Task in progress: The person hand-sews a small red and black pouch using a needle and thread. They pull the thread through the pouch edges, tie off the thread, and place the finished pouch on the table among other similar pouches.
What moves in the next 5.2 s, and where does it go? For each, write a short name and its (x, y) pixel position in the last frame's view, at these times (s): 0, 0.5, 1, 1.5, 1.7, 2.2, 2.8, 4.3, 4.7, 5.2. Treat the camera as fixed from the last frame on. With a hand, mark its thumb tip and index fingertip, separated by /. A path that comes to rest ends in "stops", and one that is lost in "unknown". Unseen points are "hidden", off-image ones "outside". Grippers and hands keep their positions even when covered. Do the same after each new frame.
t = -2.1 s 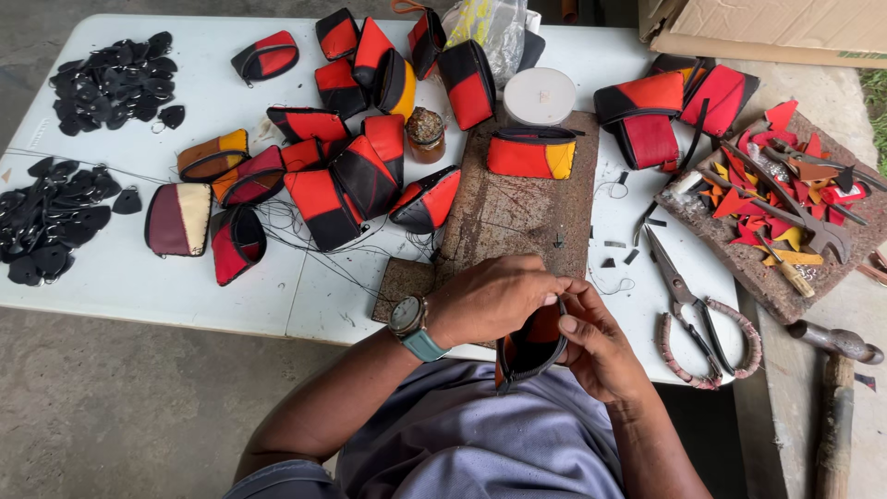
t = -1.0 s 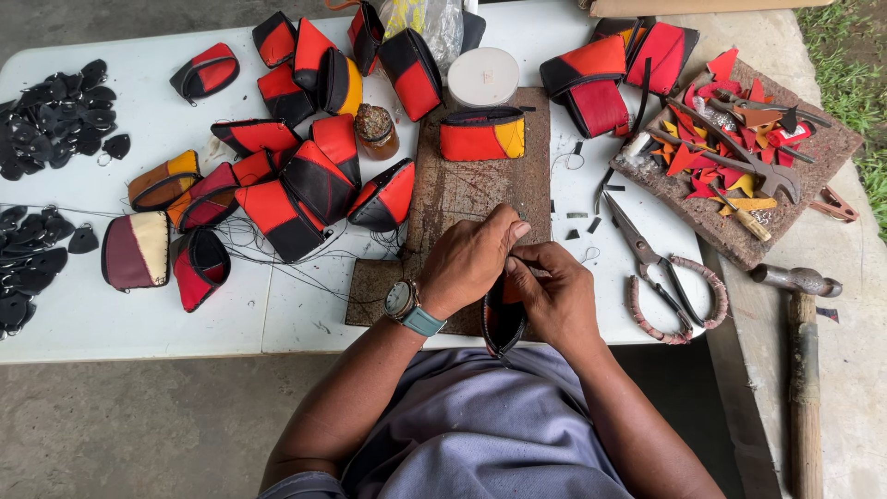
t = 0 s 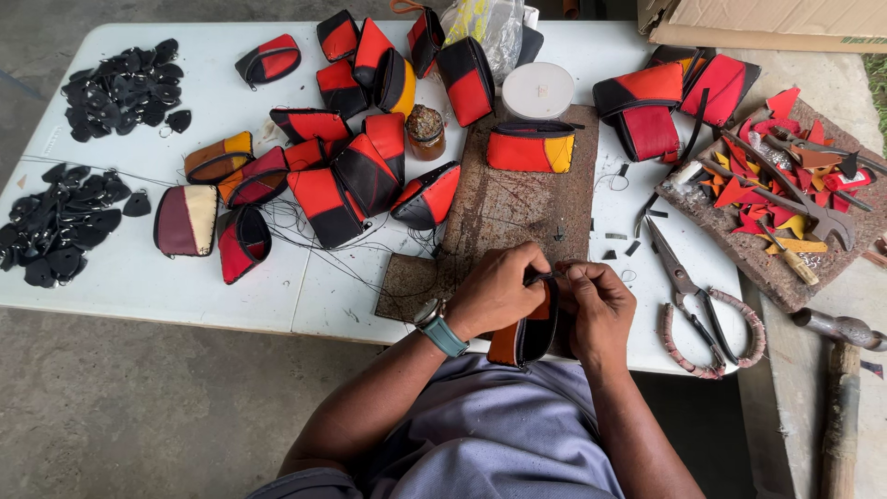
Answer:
black, red and orange leather zip pouch: (524, 330) (527, 319) (524, 319) (539, 318) (525, 313) (528, 315) (532, 316) (542, 314) stops
sewing needle with black thread: (550, 276) (554, 268) hidden hidden hidden hidden hidden hidden (562, 262) (562, 244)
left hand: (542, 284)/(540, 269) (545, 272)/(540, 267) (545, 247)/(536, 245) (550, 277)/(541, 240) (543, 263)/(534, 255) (548, 255)/(541, 255) (544, 244)/(538, 239) (549, 244)/(543, 234) stops
right hand: (576, 272)/(569, 273) (616, 243)/(605, 259) (546, 290)/(561, 274) (554, 261)/(552, 265) (554, 258)/(551, 263) (575, 249)/(570, 253) (553, 273)/(559, 270) (548, 264)/(551, 256) (622, 243)/(616, 247) (557, 282)/(563, 275)

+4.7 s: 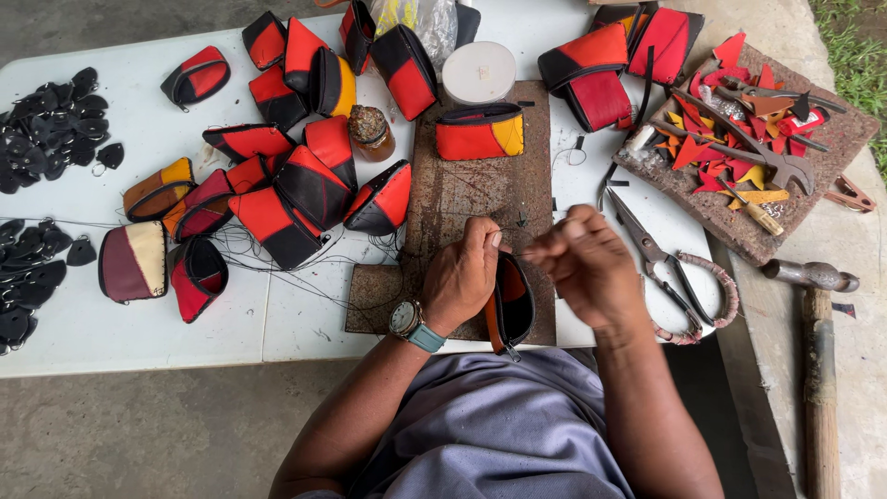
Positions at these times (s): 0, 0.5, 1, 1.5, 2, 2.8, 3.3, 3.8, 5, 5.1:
black, red and orange leather zip pouch: (509, 304) (508, 310) (499, 303) (499, 303) (495, 312) (503, 297) (497, 316) (477, 296) stops
sewing needle with black thread: (518, 255) (516, 236) (514, 217) (527, 220) (508, 209) (508, 224) (511, 224) (521, 235) (520, 222) (515, 222)
left hand: (498, 237)/(493, 229) (501, 233)/(496, 226) (502, 218)/(494, 196) (516, 224)/(514, 194) (516, 246)/(518, 246) (485, 211)/(492, 212) (496, 206)/(495, 207) (512, 219)/(513, 218) (486, 202)/(492, 197) (483, 212)/(489, 208)
right hand: (575, 227)/(570, 232) (519, 274)/(524, 266) (548, 237)/(546, 205) (548, 203)/(550, 210) (503, 156)/(499, 145) (509, 273)/(509, 262) (498, 284)/(519, 243) (528, 249)/(516, 230) (546, 222)/(534, 227) (549, 220)/(538, 228)

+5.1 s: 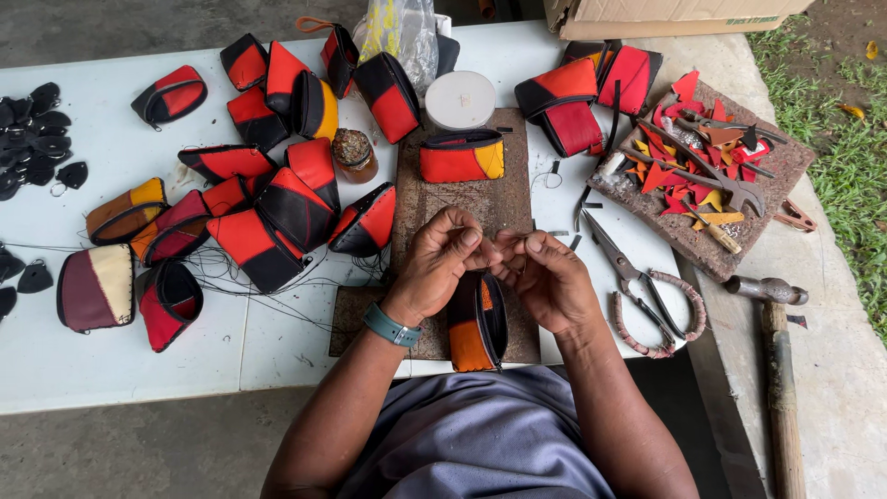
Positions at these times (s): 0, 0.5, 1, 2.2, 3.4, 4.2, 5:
sewing needle with black thread: (502, 244) (456, 252) (438, 226) hidden (490, 259) (480, 255) (482, 249)
left hand: (471, 235)/(477, 231) (417, 217)/(417, 217) (418, 209)/(422, 209) (437, 210)/(438, 211) (485, 261)/(483, 262) (477, 239)/(478, 241) (478, 240)/(479, 235)
right hand: (534, 242)/(524, 250) (500, 277)/(497, 285) (478, 283)/(491, 245) (475, 312)/(470, 288) (500, 262)/(502, 258) (483, 264)/(496, 251) (483, 269)/(482, 258)

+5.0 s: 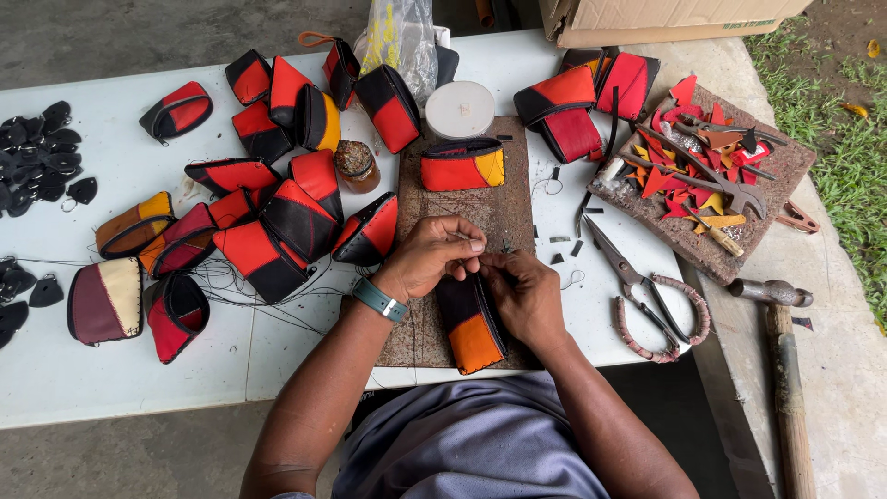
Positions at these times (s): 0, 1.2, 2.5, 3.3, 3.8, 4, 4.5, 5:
black, red and orange leather zip pouch: (471, 322) (471, 322) (461, 331) (493, 347) (497, 321) (500, 342) (478, 331) (483, 323)
sewing needle with black thread: (485, 255) (504, 284) (478, 289) (488, 298) (511, 262) (513, 250) (515, 270) (497, 263)
left hand: (480, 245)/(481, 241) (469, 253)/(475, 255) (430, 269)/(432, 271) (528, 415)/(519, 407) (525, 361)/(526, 352) (518, 321)/(513, 325) (486, 271)/(498, 265) (473, 265)/(480, 265)
right hand: (486, 274)/(485, 263) (534, 309)/(522, 306) (519, 293)/(504, 294) (502, 293)/(486, 296) (529, 258)/(519, 265) (536, 239)/(521, 245) (548, 269)/(533, 272) (517, 253)/(517, 220)

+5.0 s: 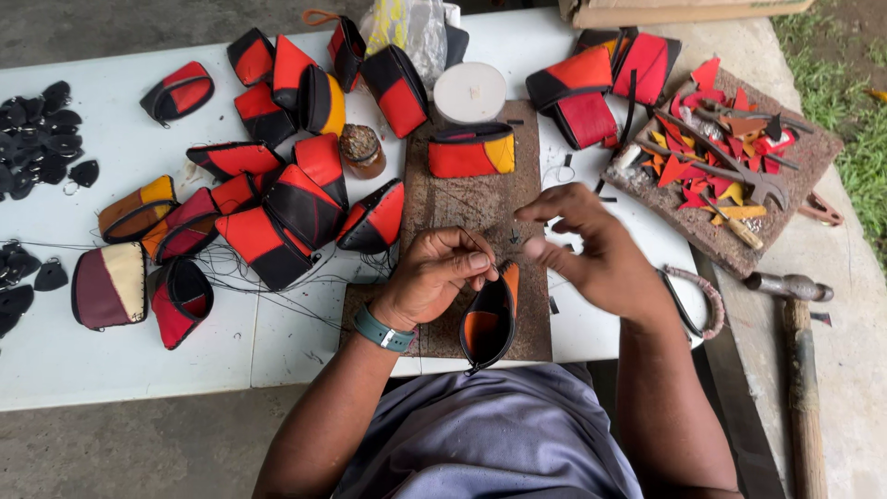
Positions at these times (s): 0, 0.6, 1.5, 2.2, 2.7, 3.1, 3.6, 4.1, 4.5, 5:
black, red and orange leather zip pouch: (489, 317) (505, 315) (484, 336) (486, 308) (483, 295) (472, 318) (450, 321) (423, 377) (426, 328) (436, 264)
sewing needle with black thread: (504, 256) (503, 239) (492, 244) hidden hidden hidden hidden hidden hidden hidden
left hand: (480, 258)/(487, 258) (475, 237)/(483, 236) (463, 232)/(469, 228) (443, 209)/(441, 208) (439, 186)/(435, 186) (486, 193)/(485, 192) (487, 236)/(486, 237) (452, 280)/(450, 276) (441, 175)/(443, 174) (433, 160)/(436, 158)
right hand: (526, 247)/(526, 212) (506, 294)/(502, 276) (502, 249)/(489, 246) (500, 284)/(494, 263) (486, 282)/(482, 261) (494, 299)/(482, 284) (465, 332)/(467, 315) (438, 351)/(434, 345) (440, 357)/(431, 349) (456, 284)/(488, 234)

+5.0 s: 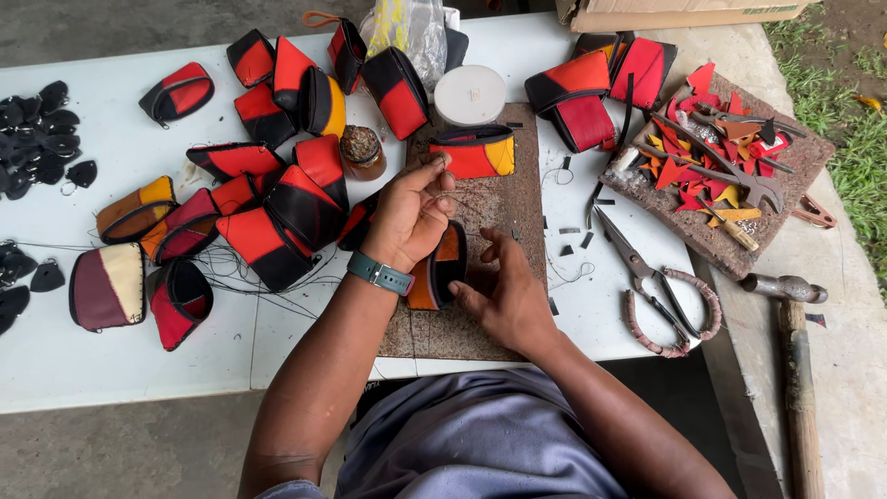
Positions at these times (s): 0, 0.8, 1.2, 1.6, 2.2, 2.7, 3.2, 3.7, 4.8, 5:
black, red and orange leather zip pouch: (438, 266) (445, 265) (447, 265) (493, 254) (482, 191) (514, 215) (474, 174) (467, 176) stops
left hand: (434, 163)/(438, 161) (430, 232)/(438, 218) (428, 223)/(443, 224) (465, 255)/(463, 223) (458, 209)/(437, 179) (511, 222)/(500, 174) (457, 172)/(450, 158) (435, 180)/(423, 151) (366, 289)/(382, 273) (385, 279)/(394, 272)
right hand: (458, 286)/(489, 236) (466, 229)/(464, 225) (466, 226)/(462, 228) (513, 201)/(500, 201) (514, 200)/(529, 160) (542, 217)/(574, 170) (493, 186)/(511, 164) (492, 193)/(515, 163) (435, 275)/(431, 261) (442, 271)/(439, 259)

